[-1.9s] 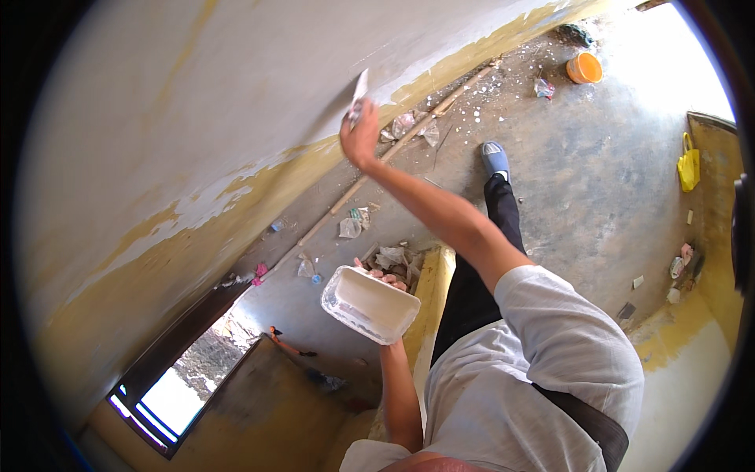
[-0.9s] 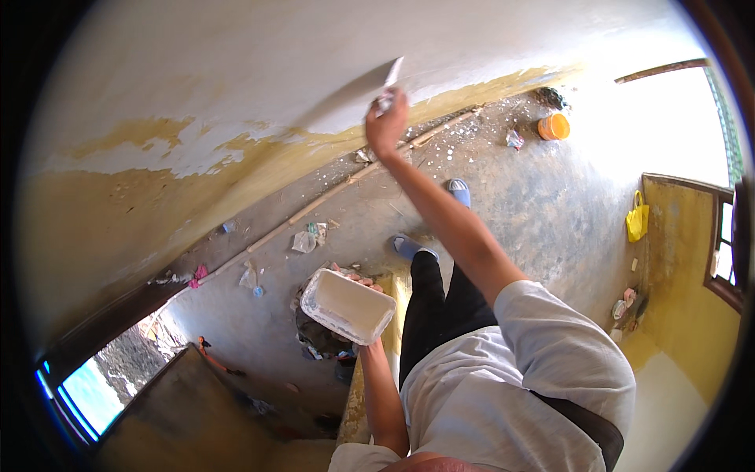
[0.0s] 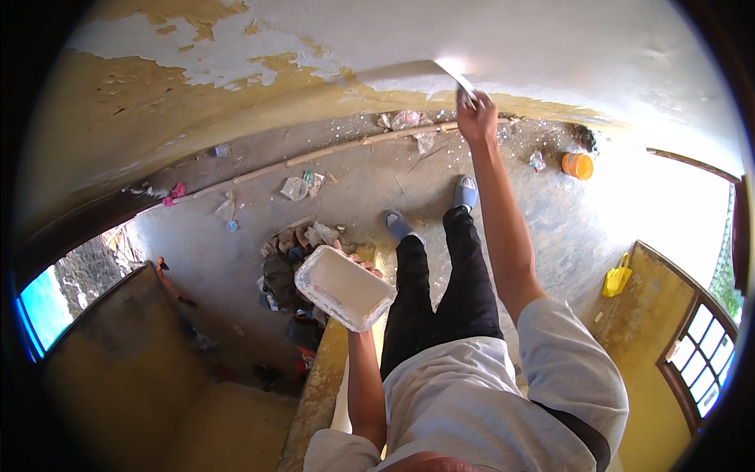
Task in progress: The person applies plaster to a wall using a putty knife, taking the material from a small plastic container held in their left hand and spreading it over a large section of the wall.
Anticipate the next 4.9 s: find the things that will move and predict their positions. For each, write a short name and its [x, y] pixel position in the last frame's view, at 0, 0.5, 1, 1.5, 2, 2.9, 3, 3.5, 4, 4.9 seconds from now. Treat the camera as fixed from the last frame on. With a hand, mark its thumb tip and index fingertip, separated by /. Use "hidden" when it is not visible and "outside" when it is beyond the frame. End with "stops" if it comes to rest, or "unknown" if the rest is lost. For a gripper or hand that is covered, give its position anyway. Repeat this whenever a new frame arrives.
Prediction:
white plastic plaster container: [344, 288] [344, 286] [369, 254] [470, 207] [510, 178] [439, 229] [419, 233] [425, 228] stops
wide flat putty knife: [458, 79] [420, 89] [495, 122] [535, 216] [584, 199] [534, 95] [513, 83] [529, 116] [473, 81] [478, 81]
left hand: [324, 271]/[337, 242] [317, 276]/[336, 241] [339, 248]/[361, 219] [430, 188]/[465, 169] [493, 164]/[517, 151] [426, 201]/[445, 175] [408, 205]/[425, 180] [416, 197]/[435, 171] stops
right hand: [476, 92]/[470, 87] [427, 92]/[422, 84] [518, 145]/[510, 140] [547, 223]/[543, 221] [592, 221]/[591, 200] [526, 101]/[527, 99] [497, 86]/[504, 83] [520, 121]/[523, 118] [455, 92]/[470, 83] [458, 94]/[472, 87]

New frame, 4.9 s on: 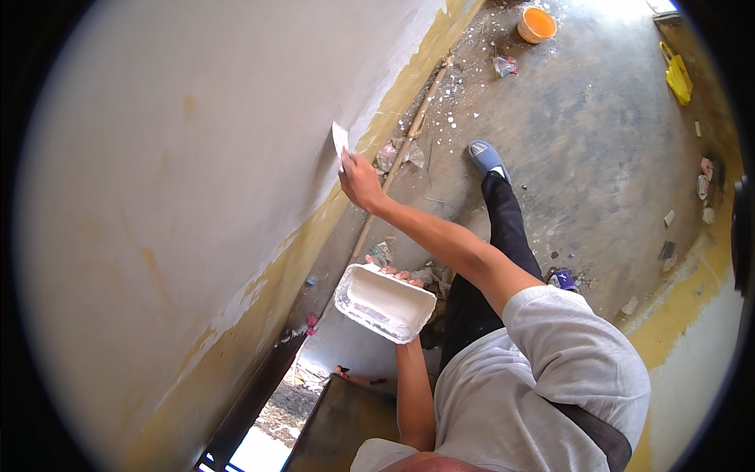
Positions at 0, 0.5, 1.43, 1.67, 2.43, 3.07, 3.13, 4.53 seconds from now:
white plastic plaster container: [385, 303] [385, 305] [384, 306] [386, 299] [383, 306] [373, 294] [373, 297] [311, 311]
wide flat putty knife: [341, 143] [438, 30] [412, 61] outside [346, 112] [408, 188] [410, 196] hidden
left hand: [358, 295]/[367, 260] [360, 297]/[370, 262] [358, 299]/[367, 264] [358, 299]/[366, 265] [358, 298]/[364, 265] [349, 308]/[353, 279] [346, 306]/[349, 277] [289, 325]/[283, 308]
right hand: [341, 170]/[342, 153] [441, 42]/[441, 38] [424, 53]/[419, 57] outside [344, 134]/[348, 119] [439, 190]/[425, 182] [448, 192]/[432, 182] unknown

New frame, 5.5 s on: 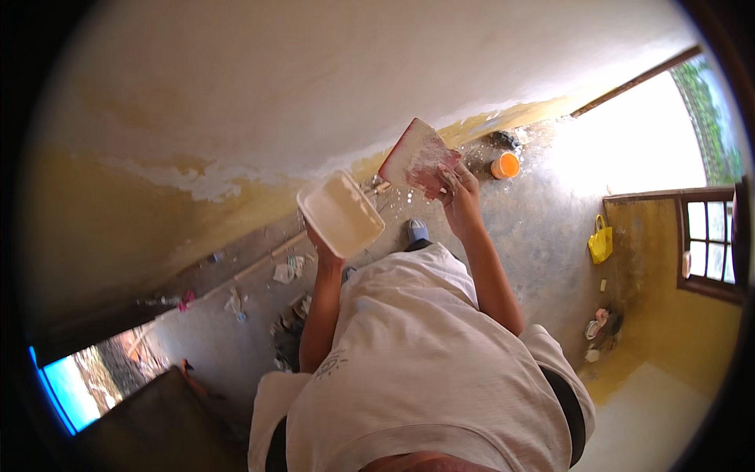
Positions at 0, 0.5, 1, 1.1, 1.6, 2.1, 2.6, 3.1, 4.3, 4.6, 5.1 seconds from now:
white plastic plaster container: [340, 215] [399, 189] [403, 201] [397, 203] [375, 217] [357, 239] [358, 242] [359, 247] [377, 315] [373, 303] [366, 313]
wide flat putty knife: [419, 158] [418, 180] [419, 189] [413, 182] [386, 207] [363, 228] [362, 236] [375, 232] [320, 175] [371, 150] [317, 180]
left hand: [309, 211]/[330, 192] [359, 183]/[392, 162] [366, 197]/[391, 171] [362, 197]/[387, 170] [332, 216]/[362, 185] [325, 236]/[346, 206] [320, 243]/[340, 214] [326, 247]/[347, 216] [359, 328]/[358, 305] [355, 314]/[357, 293] [349, 319]/[352, 297]
right hand: [444, 169]/[435, 159] [425, 174]/[421, 170] [424, 179]/[420, 177] [423, 177]/[418, 173] [391, 189]/[385, 184] [369, 219]/[365, 213] [370, 232]/[364, 221] [394, 230]/[390, 225] [326, 168]/[319, 171] [379, 152]/[371, 151] [324, 173]/[319, 175]

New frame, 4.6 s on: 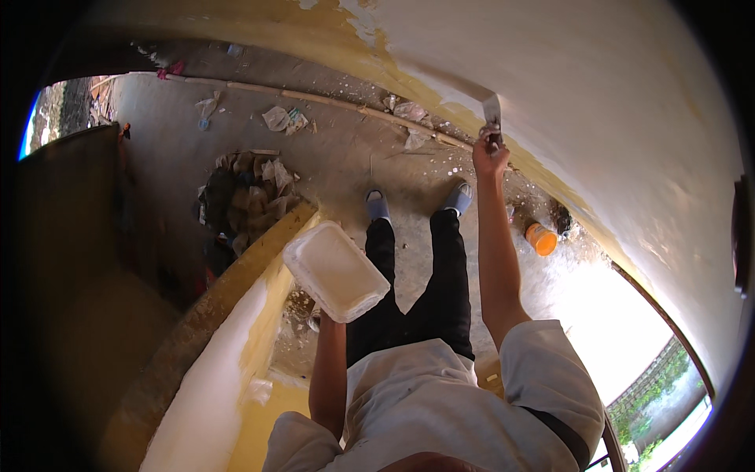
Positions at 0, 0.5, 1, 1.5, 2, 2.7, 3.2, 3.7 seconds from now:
white plastic plaster container: [336, 271] [320, 276] [326, 272] [311, 268] [325, 264] [383, 274] [365, 279] [312, 287]
wide flat putty knife: [492, 117] [407, 77] [431, 109] [469, 96] [420, 102] [534, 145] [452, 133] [402, 67]
left hand: [307, 269]/[329, 241] [296, 268]/[321, 241] [302, 260]/[330, 237] [290, 260]/[314, 239] [300, 255]/[330, 228] [354, 266]/[383, 238] [338, 274]/[366, 244] [291, 279]/[316, 248]
right hand: [497, 128]/[491, 118] [422, 80]/[415, 76] [442, 118]/[436, 112] [476, 107]/[471, 98] [429, 112]/[425, 109] [538, 161]/[535, 151] [465, 146]/[461, 140] [413, 73]/[406, 65]

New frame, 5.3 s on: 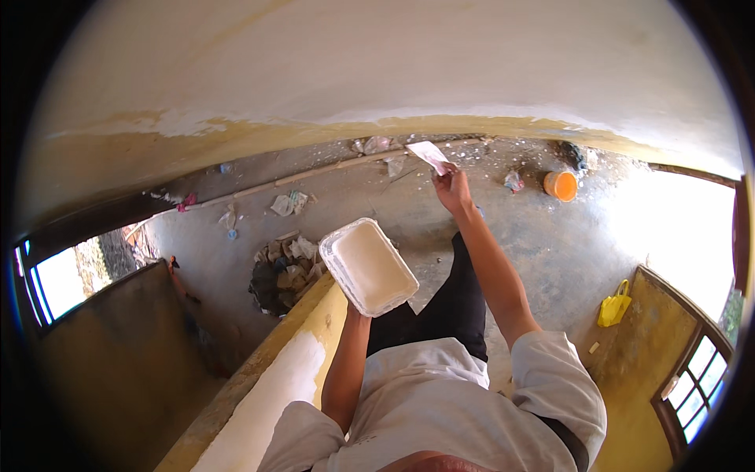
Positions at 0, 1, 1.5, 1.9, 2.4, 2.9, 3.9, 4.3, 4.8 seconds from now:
white plastic plaster container: hidden hidden [430, 239] [456, 236] hidden hidden hidden hidden hidden
wide flat putty knife: [429, 156] [391, 102] [523, 104] [580, 132] [491, 130] [407, 95] [427, 75] [446, 130] [363, 81]
right hand: [445, 162]/[442, 159] [410, 107]/[396, 104] [539, 110]/[524, 104] [584, 146]/[578, 138] [499, 142]/[495, 135] [428, 103]/[409, 97] [431, 75]/[426, 72] [451, 137]/[446, 135] [342, 100]/[352, 91]

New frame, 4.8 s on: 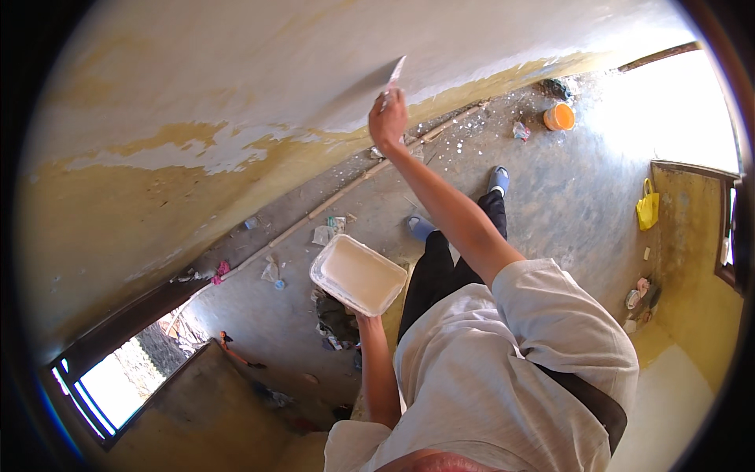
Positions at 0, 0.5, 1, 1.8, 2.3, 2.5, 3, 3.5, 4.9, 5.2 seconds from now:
wide flat putty knife: [394, 77] [416, 107] [431, 83] [418, 122] [406, 112] [406, 111] [406, 112] [405, 121] [345, 121] [421, 110]
right hand: [382, 98]/[386, 88] [419, 127]/[419, 121] [440, 98]/[435, 91] [430, 117]/[428, 88] [417, 110]/[421, 70] [418, 110]/[422, 69] [414, 109]/[422, 67] [416, 119]/[415, 83] [362, 138]/[358, 133] [433, 114]/[427, 108]

